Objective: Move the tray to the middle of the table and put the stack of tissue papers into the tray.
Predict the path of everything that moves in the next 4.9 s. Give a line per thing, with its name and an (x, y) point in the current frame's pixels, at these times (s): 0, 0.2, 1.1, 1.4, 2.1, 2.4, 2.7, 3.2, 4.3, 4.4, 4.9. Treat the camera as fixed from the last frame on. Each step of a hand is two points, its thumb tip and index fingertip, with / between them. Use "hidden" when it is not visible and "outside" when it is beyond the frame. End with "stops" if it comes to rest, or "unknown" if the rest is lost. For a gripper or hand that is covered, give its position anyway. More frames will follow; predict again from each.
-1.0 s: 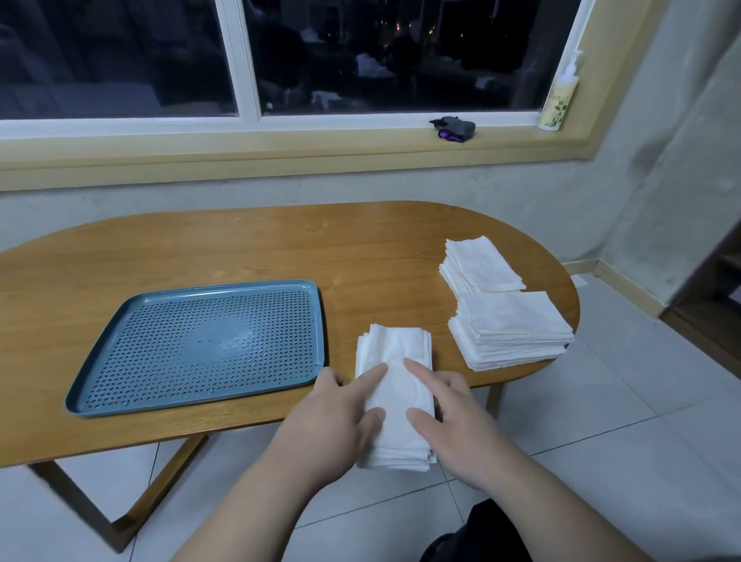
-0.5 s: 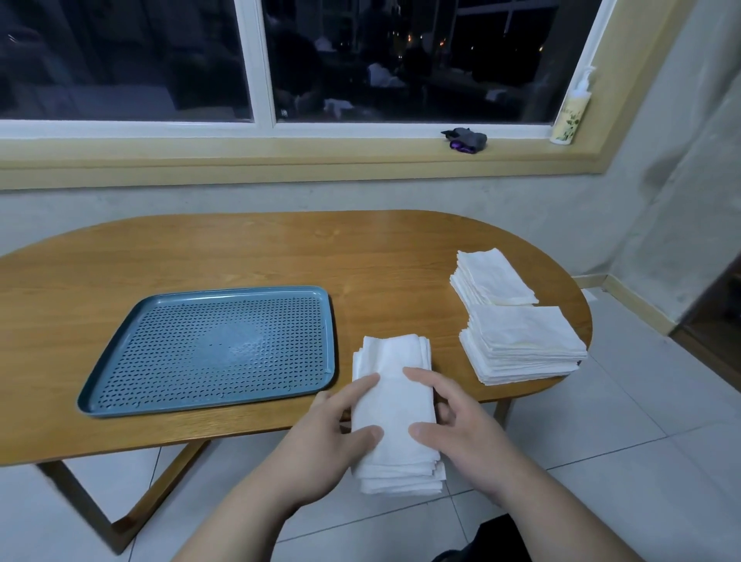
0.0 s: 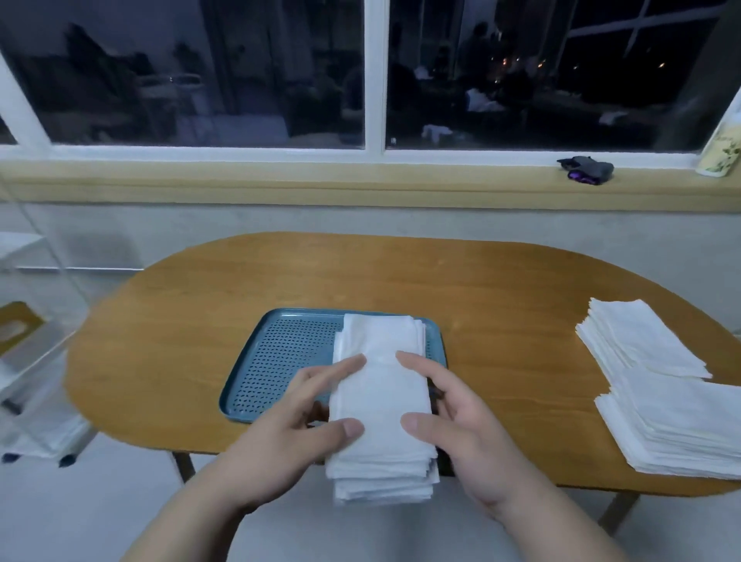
stack of white tissues: (381, 403) (307, 365) (267, 341) (274, 343) stops
stack of white tissues: (681, 423) (681, 423) (681, 423) (681, 423) (672, 424) (671, 437) (688, 476) (614, 445) (339, 348) (336, 354) (339, 355)
left hand: (357, 425)/(364, 364) (293, 381)/(301, 328) (255, 338)/(269, 302) (383, 334)/(398, 301) (679, 386)/(677, 370) (670, 432)/(678, 409) (725, 482)/(735, 436) (652, 457)/(642, 389) (325, 334)/(336, 311) (322, 333)/(332, 325) (327, 342)/(335, 324)
right hand: (406, 433)/(396, 368) (327, 379)/(326, 330) (289, 336)/(295, 311) (427, 358)/(425, 329) outside outside outside (677, 476)/(684, 424) (357, 353)/(355, 318) (352, 357)/(352, 323) (345, 353)/(353, 324)

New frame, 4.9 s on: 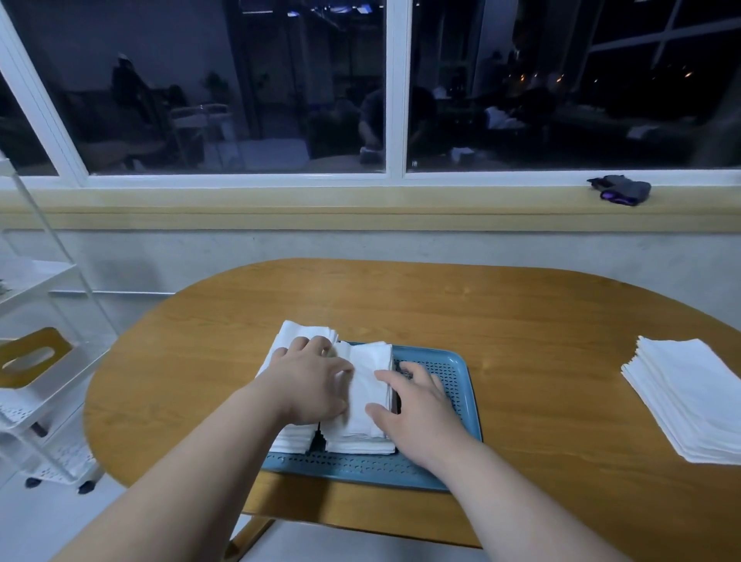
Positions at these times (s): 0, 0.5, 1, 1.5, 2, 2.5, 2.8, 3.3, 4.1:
stack of white tissues: (688, 394) (688, 394) (685, 400) (662, 429) (625, 555) (598, 548) (485, 468) (438, 391) (430, 395)
left hand: (349, 387)/(357, 365) (494, 407)/(496, 364) (711, 396)/(676, 356) (701, 429)/(675, 378) outside/(646, 491) outside/(613, 507) (495, 526)/(495, 426) (436, 415)/(445, 350) (423, 392)/(426, 374)
right hand: (368, 400)/(376, 365) (554, 416)/(546, 387) outside/(740, 369) (723, 430)/(695, 392) outside/(657, 519) outside/(640, 533) (541, 515)/(516, 447) (470, 419)/(465, 370) (452, 399)/(445, 368)

